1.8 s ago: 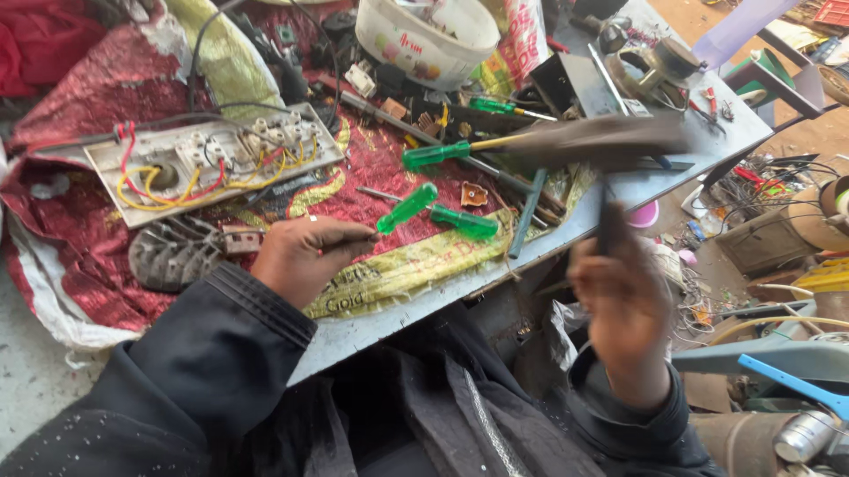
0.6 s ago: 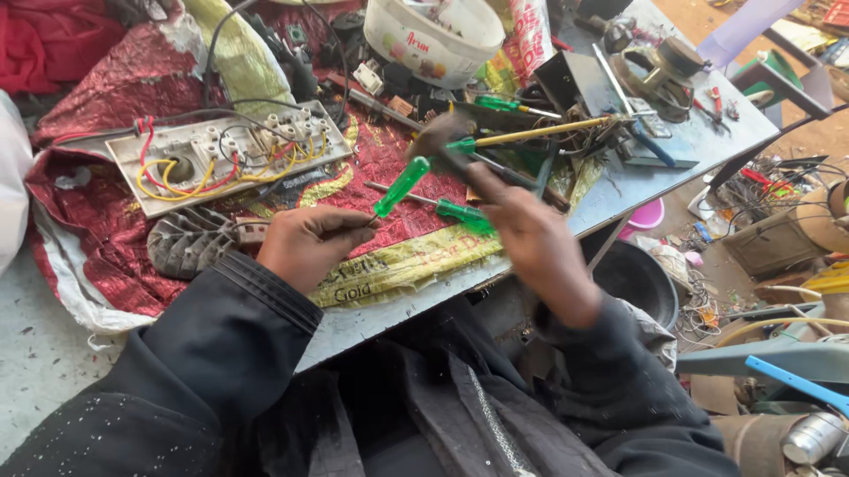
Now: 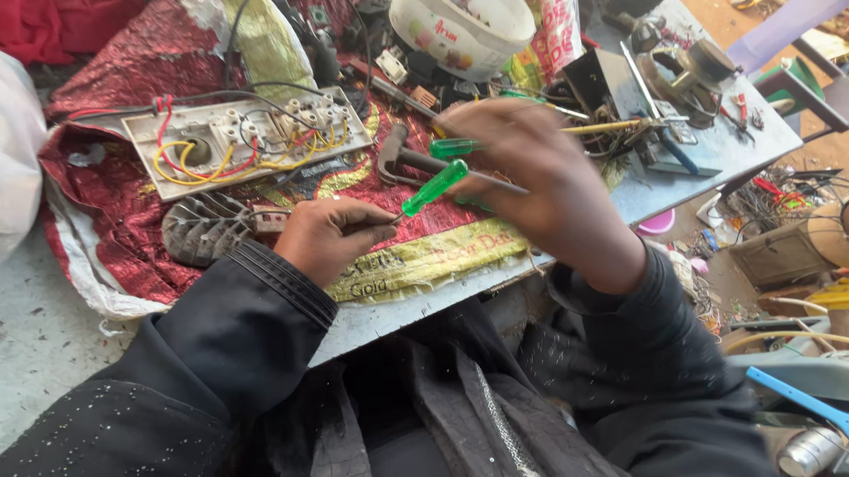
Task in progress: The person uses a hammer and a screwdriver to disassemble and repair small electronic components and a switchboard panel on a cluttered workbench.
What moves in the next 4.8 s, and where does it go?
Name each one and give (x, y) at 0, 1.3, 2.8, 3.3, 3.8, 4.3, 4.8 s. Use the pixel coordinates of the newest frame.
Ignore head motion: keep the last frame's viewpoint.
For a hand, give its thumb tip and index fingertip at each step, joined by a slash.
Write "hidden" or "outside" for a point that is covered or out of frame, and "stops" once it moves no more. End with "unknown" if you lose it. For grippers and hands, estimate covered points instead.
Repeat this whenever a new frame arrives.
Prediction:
small green-handled screwdriver: (422, 199) (399, 269) (367, 253) (359, 257) (365, 248) (359, 259) (345, 272)
small metal cylinder with a center hole: hidden (345, 233) (302, 218) (293, 218) (285, 219) (296, 214) (296, 228)
left hand: (390, 235)/(393, 218) (372, 251)/(367, 232) (288, 147)/(336, 147) (290, 159)/(335, 167) (231, 137)/(295, 138) (260, 147)/(308, 145) (259, 164)/(286, 130)
right hand: (472, 174)/(464, 120) (420, 297)/(398, 260) (390, 284)/(362, 246) (393, 285)/(355, 257) (381, 283)/(371, 238) (374, 293)/(357, 248) (361, 302)/(342, 259)

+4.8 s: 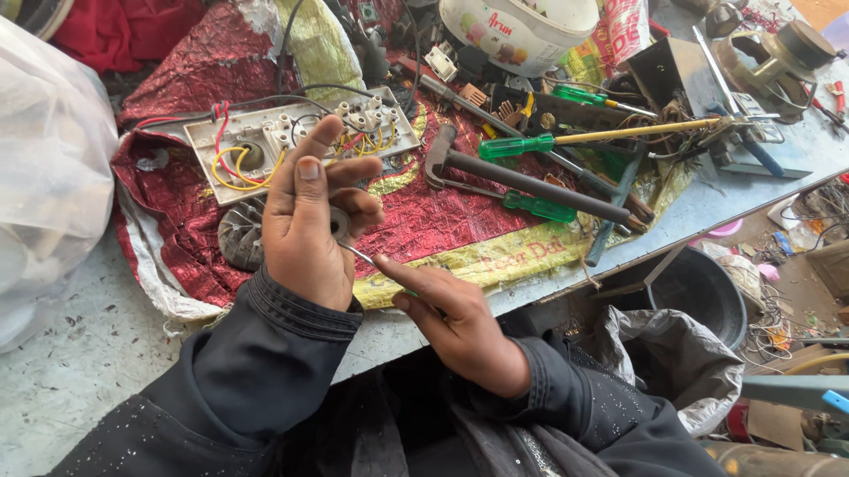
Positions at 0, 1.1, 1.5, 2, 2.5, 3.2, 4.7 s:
small green-handled screwdriver: (382, 268) (469, 217) stops
small metal cylinder with a center hole: (336, 224) (414, 251) (415, 225) (424, 246) (416, 245) (406, 248) (414, 251)
long green-handled screwdriver with yellow shaft: (596, 135) (596, 135) (596, 135) (596, 135) (596, 135) (596, 135) (616, 121)
left hand: (302, 158)/(329, 123) (426, 268)/(428, 244) (405, 253)/(410, 223) (418, 265)/(416, 230) (418, 267)/(415, 229) (410, 268)/(411, 234) (419, 260)/(408, 195)
right hand: (397, 301)/(380, 257) (459, 244)/(453, 220) (491, 216)/(489, 192) (508, 185)/(507, 155) (630, 152)/(628, 142) (649, 207)/(647, 198) (634, 149)/(638, 114)

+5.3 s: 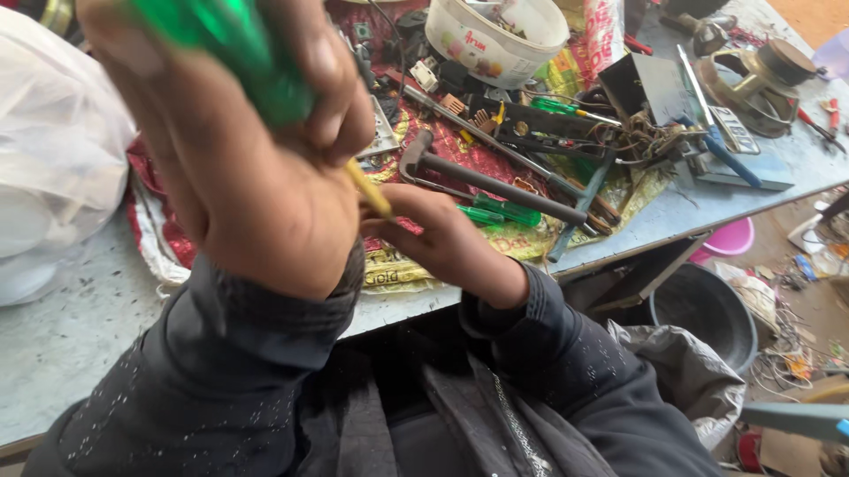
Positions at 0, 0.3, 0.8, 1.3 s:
long green-handled screwdriver with yellow shaft: (332, 143) (371, 98) (370, 105) (374, 109)
left hand: (194, 82)/outside (324, 36)/outside outside outside/(356, 7)
right hand: (367, 234)/(353, 203) (393, 241)/(379, 211) (390, 258)/(383, 216) (391, 260)/(385, 216)

